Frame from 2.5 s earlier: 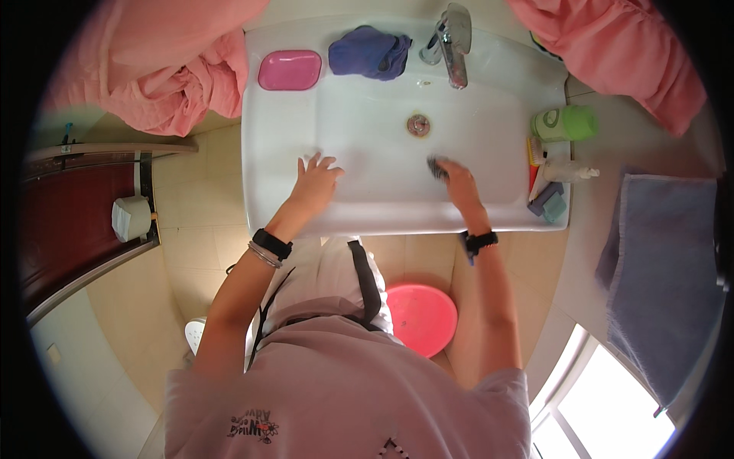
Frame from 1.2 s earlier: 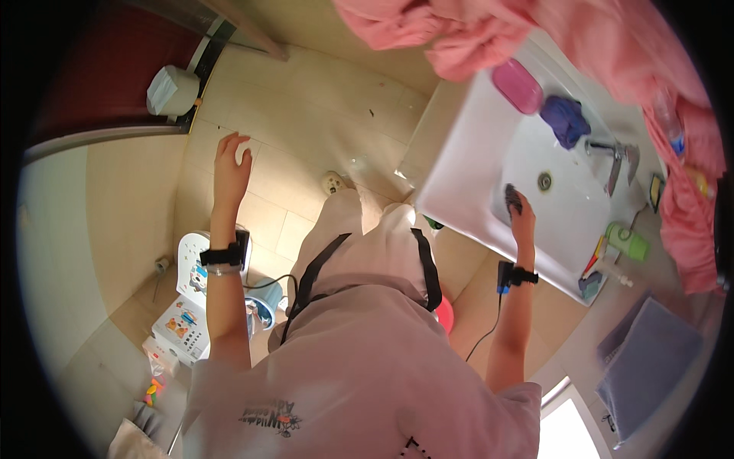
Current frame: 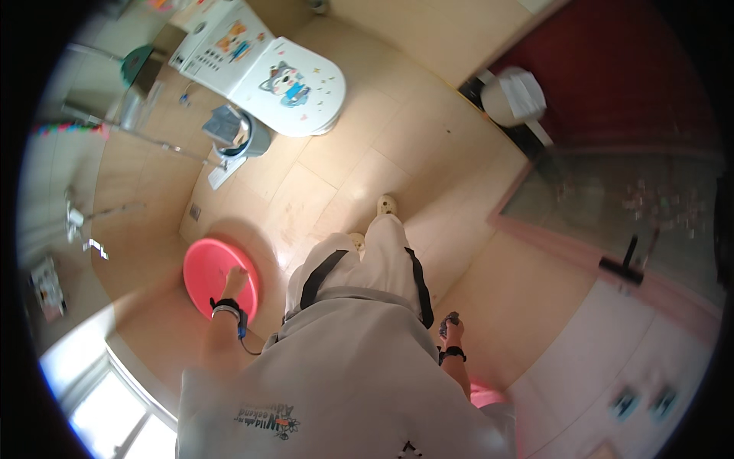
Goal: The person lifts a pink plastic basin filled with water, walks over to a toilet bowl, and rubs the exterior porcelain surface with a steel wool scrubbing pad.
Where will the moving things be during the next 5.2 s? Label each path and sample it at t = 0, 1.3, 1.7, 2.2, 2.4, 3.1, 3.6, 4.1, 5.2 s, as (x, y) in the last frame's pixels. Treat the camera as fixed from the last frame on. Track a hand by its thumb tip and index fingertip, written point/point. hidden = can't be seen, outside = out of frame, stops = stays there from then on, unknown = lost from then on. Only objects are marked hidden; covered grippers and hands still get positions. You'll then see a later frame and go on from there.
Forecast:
steel wool scrubbing pad: (448, 324) (328, 145) (302, 158) (307, 148) (300, 144) (289, 130) (289, 126) (293, 127) (292, 132)
left hand: (247, 270)/(246, 269) (267, 227)/(267, 224) (298, 174)/(297, 171) (305, 159)/(304, 155) (299, 148)/(300, 145) (287, 131)/(287, 127) (291, 129)/(288, 126) (295, 129)/(292, 126) (295, 136)/(292, 134)
right hand: (454, 316)/(455, 316) (327, 151)/(328, 144) (308, 159)/(299, 157) (312, 148)/(304, 147) (307, 145)/(299, 145) (298, 144)/(292, 143) (304, 141)/(298, 141) (307, 140)/(304, 139) (312, 140)/(311, 136)

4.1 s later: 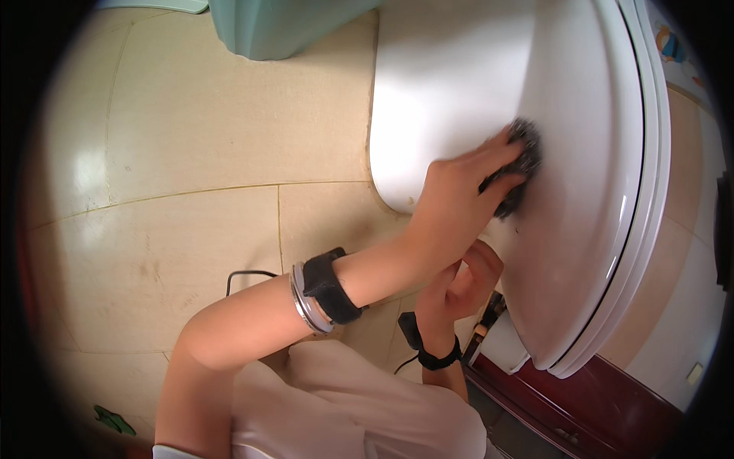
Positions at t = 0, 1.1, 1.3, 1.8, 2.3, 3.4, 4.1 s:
steel wool scrubbing pad: (516, 165) (572, 249) (539, 241) (498, 248) (556, 281) (550, 324) (446, 252)
left hand: (511, 182)/(514, 149) (533, 270)/(554, 243) (519, 271)/(541, 242) (502, 258)/(498, 231) (520, 307)/(548, 287) (510, 344)/(550, 329) (464, 263)/(460, 227)
right hand: (451, 258)/(455, 249) (440, 260)/(459, 251) (437, 268)/(453, 258) (443, 289)/(452, 280) (423, 286)/(439, 276) (436, 317)/(459, 307) (431, 298)/(431, 279)

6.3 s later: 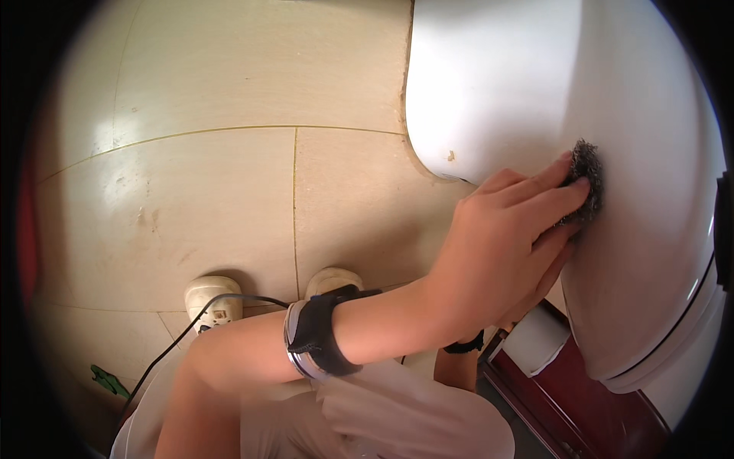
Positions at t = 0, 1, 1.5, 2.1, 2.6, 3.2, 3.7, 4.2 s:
steel wool scrubbing pad: (583, 184) (569, 226) (580, 254) (564, 184) (559, 162) (565, 131) (556, 126) (532, 141)
left hand: (558, 229)/(574, 193) (559, 252)/(569, 217) (564, 291)/(582, 251) (554, 192)/(567, 163) (549, 184)/(567, 159) (552, 166)/(568, 137) (542, 168)/(564, 140) (517, 173)/(534, 146)
right hand: (501, 236)/(536, 228) (521, 286)/(544, 280) (519, 309)/(553, 314) (518, 225)/(542, 215) (501, 207)/(527, 196) (519, 177)/(544, 179) (516, 179)/(532, 180) (491, 187)/(507, 183)

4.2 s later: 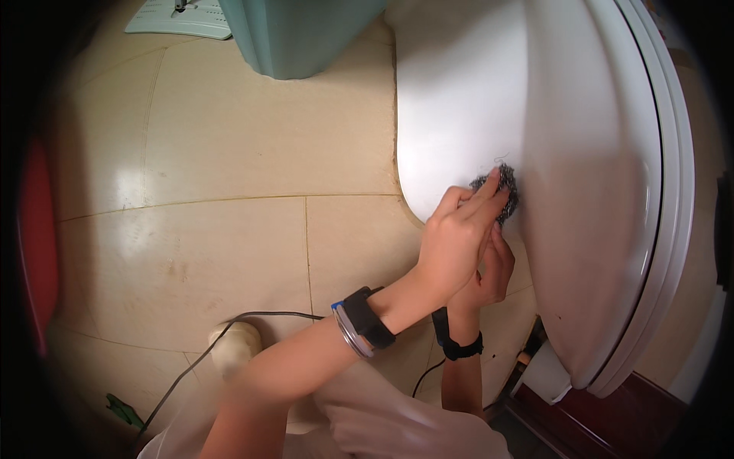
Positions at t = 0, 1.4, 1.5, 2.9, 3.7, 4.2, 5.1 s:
steel wool scrubbing pad: (500, 193) (482, 161) (478, 163) (427, 200) (462, 217) (494, 186) (513, 207)
left hand: (488, 222)/(500, 198) (469, 187)/(472, 165) (466, 188)/(467, 164) (415, 214)/(415, 202) (465, 253)/(465, 225) unknown
right hand: (471, 235)/(483, 231) (463, 196)/(475, 176) (460, 196)/(470, 177) (425, 224)/(421, 215) (460, 246)/(468, 238) (472, 217)/(481, 209) (488, 232)/(497, 227)

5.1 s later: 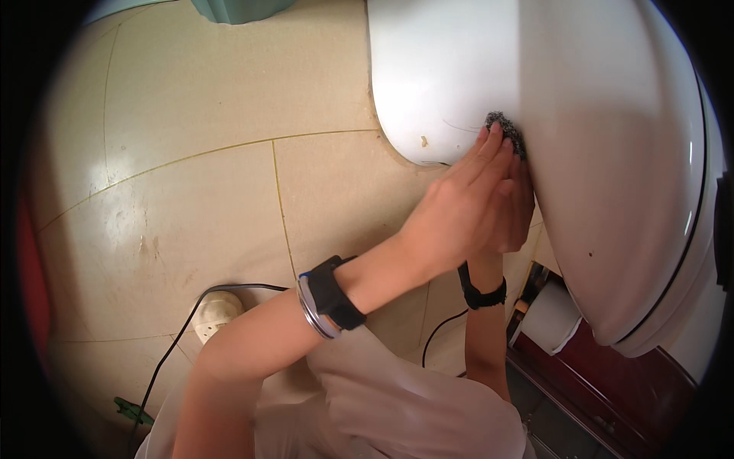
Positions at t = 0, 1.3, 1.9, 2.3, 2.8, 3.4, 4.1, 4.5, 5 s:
steel wool scrubbing pad: (503, 134) (457, 146) (420, 148) (410, 143) (414, 172) (411, 142) (424, 183) (436, 187) (445, 202)
left hand: (491, 177)/(496, 140) (454, 185)/(459, 148) (418, 175)/(418, 151) (403, 159)/(402, 141) (404, 191)/(402, 172) (401, 156)/(400, 138) (397, 157)/(396, 157) (382, 142)/(381, 143) (374, 134)/(373, 135)
right hand: (475, 166)/(486, 160) (441, 173)/(458, 165) (420, 175)/(422, 168) (408, 167)/(408, 159) (409, 198)/(409, 187) (409, 166)/(408, 156) (424, 199)/(421, 189) (450, 205)/(444, 187) (457, 229)/(459, 202)

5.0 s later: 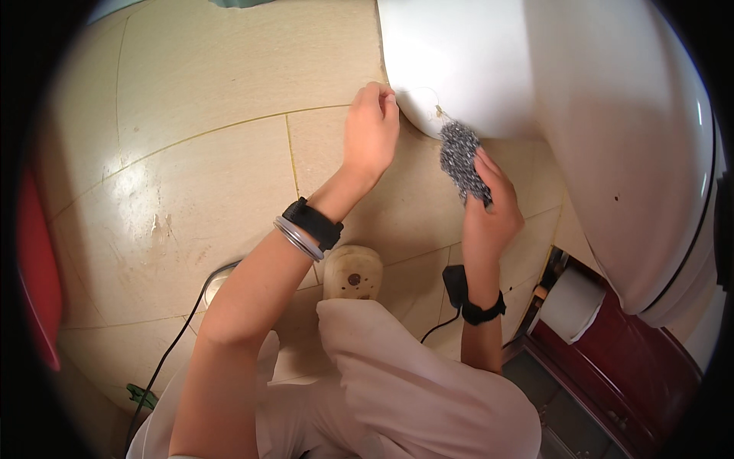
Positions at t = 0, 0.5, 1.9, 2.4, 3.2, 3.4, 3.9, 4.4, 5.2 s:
steel wool scrubbing pad: (463, 162) (428, 53) (463, 170) (450, 133) (410, 121) (478, 113) (516, 118) (521, 122) (515, 144)
left hand: (389, 98)/(388, 100) (372, 91)/(371, 92) (412, 111)/(418, 129) (430, 160)/(428, 117) (405, 140)/(410, 129) (450, 155)/(449, 114) (504, 171)/(508, 126) (501, 160)/(509, 114) (499, 216)/(518, 165)
right hand: (477, 189)/(477, 161) (454, 81)/(436, 52) (467, 190)/(471, 172) (459, 152)/(452, 138) (416, 140)/(414, 130) (464, 145)/(466, 132) (497, 143)/(506, 133) (509, 140)/(519, 134) (494, 182)/(510, 175)

